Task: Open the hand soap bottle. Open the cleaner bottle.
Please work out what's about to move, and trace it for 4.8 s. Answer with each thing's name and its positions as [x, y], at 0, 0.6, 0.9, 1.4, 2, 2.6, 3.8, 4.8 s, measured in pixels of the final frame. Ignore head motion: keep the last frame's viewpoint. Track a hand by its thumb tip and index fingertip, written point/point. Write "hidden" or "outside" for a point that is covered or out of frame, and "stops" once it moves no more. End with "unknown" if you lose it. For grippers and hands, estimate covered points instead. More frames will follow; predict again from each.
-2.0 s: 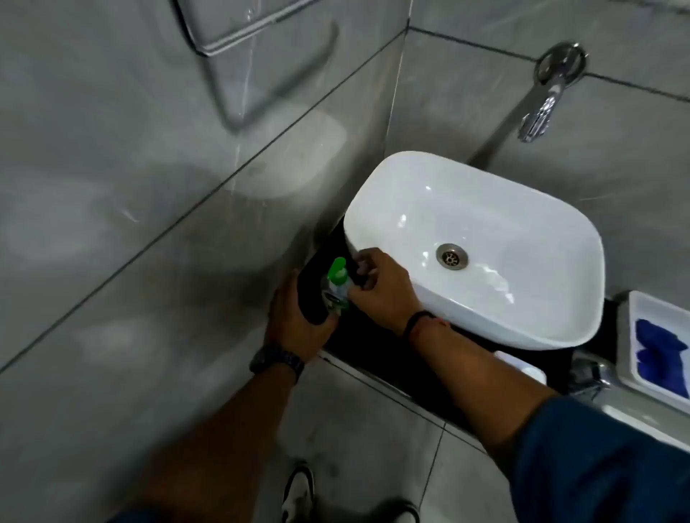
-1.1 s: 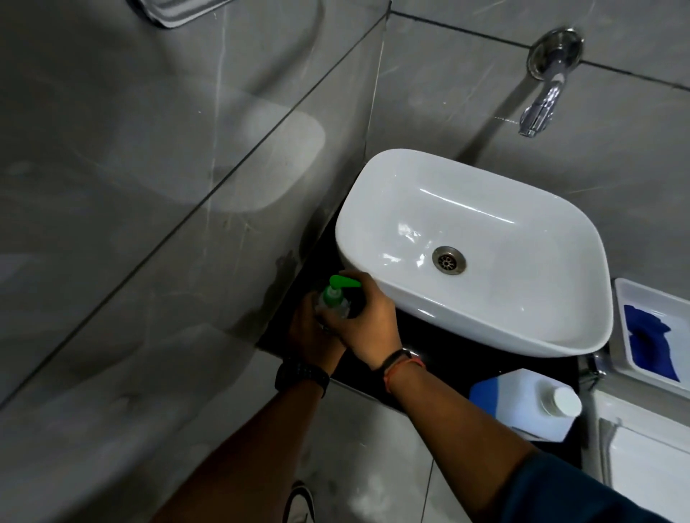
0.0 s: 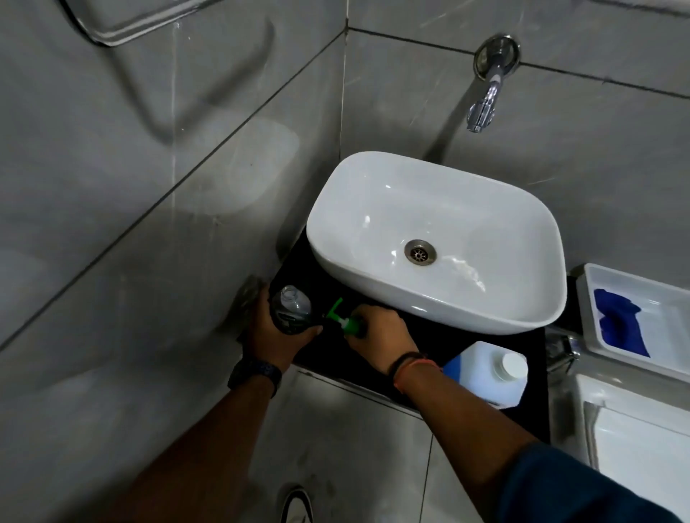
clear Dettol hand soap bottle: [292, 308] [293, 307] [291, 307] [291, 307] [291, 307] [291, 307] [291, 307] [294, 294]
white bottle cap: [512, 366] [512, 366] [512, 366] [512, 366] [512, 366] [524, 370] [433, 372] [437, 380]
left hand: [322, 329]/[272, 285] [317, 319]/[275, 275] [329, 306]/[271, 258] [548, 401]/[527, 334] [536, 388]/[519, 344] [535, 395]/[520, 354] [430, 381]/[425, 367] [324, 301]/[280, 285]
right hand: [350, 334]/[354, 323] [342, 335]/[350, 316] [392, 276]/[400, 263] [522, 396]/[538, 351] [485, 408]/[506, 355] [486, 407]/[508, 357] [494, 397]/[516, 353] [471, 391]/[504, 352]

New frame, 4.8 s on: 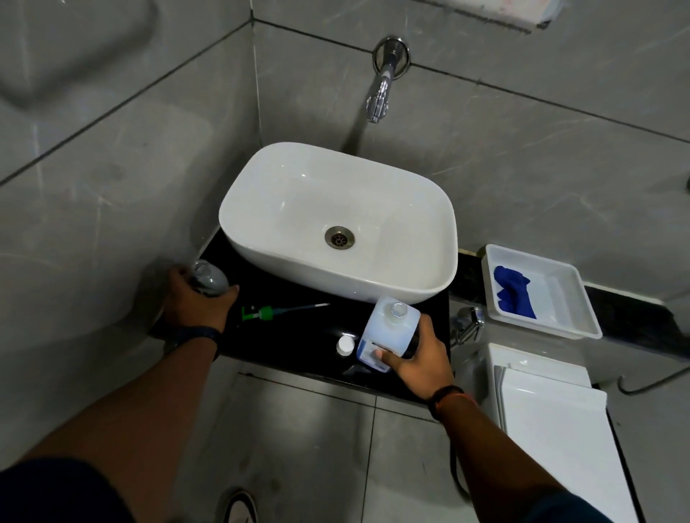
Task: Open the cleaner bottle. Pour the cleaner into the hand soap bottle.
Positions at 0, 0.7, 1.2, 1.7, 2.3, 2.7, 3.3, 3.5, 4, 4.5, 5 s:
clear Dettol hand soap bottle: [208, 280] [376, 141] [465, 49] [478, 26] [479, 27] [471, 30] [470, 27] [469, 29] stops
blue cleaner bottle: [387, 335] [537, 138] [688, 32] outside outside outside outside outside outside outside outside
left hand: [239, 285]/[191, 272] [433, 163]/[359, 110] [530, 87]/[443, 5] [551, 59]/outside [548, 63]/outside [539, 63]/outside [538, 61]/outside [538, 61]/outside [540, 59]/outside [540, 58]/outside [536, 59]/outside
right hand: [376, 354]/[402, 316] [524, 147]/[555, 72] [660, 33]/outside [683, 6]/outside outside outside outside outside outside outside outside

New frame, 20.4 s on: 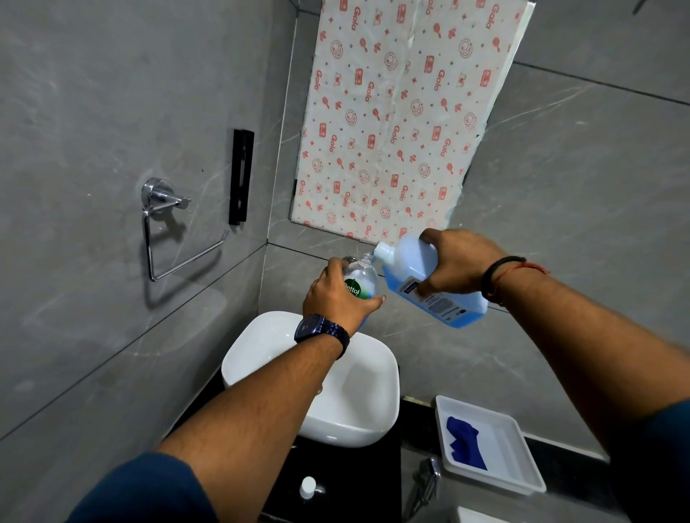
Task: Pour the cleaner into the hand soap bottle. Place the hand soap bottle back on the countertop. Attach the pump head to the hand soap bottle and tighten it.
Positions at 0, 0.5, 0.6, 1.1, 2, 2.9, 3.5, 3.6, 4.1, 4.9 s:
clear Dettol hand soap bottle: [359, 285] [326, 308] [309, 330] [231, 420] [204, 432] [202, 428] [239, 380] [249, 373] [270, 354] [280, 349]
green pump head with tube: hidden [253, 450] [253, 450] [253, 450] [253, 450] [234, 428] [286, 292] [291, 285] [282, 307] [286, 316]
blue cleaner bottle: [431, 283] [383, 313] [373, 337] [352, 449] [347, 458] [347, 464] stops
left hand: [386, 298]/[348, 267] [351, 318]/[311, 292] [335, 337]/[297, 313] [254, 427]/[223, 409] [228, 441]/[199, 421] [224, 439]/[195, 419] [266, 389]/[233, 367] [277, 384]/[242, 360] [295, 369]/[261, 339] [300, 364]/[270, 331]
right hand: [416, 290]/[422, 249] [377, 326]/[394, 297] [368, 348]/[384, 316] [347, 464]/[359, 425] [343, 438]/[369, 435] [235, 428]/[237, 416] [285, 287]/[286, 289] [288, 282]/[290, 281] [273, 310]/[277, 308] [275, 324]/[285, 306]

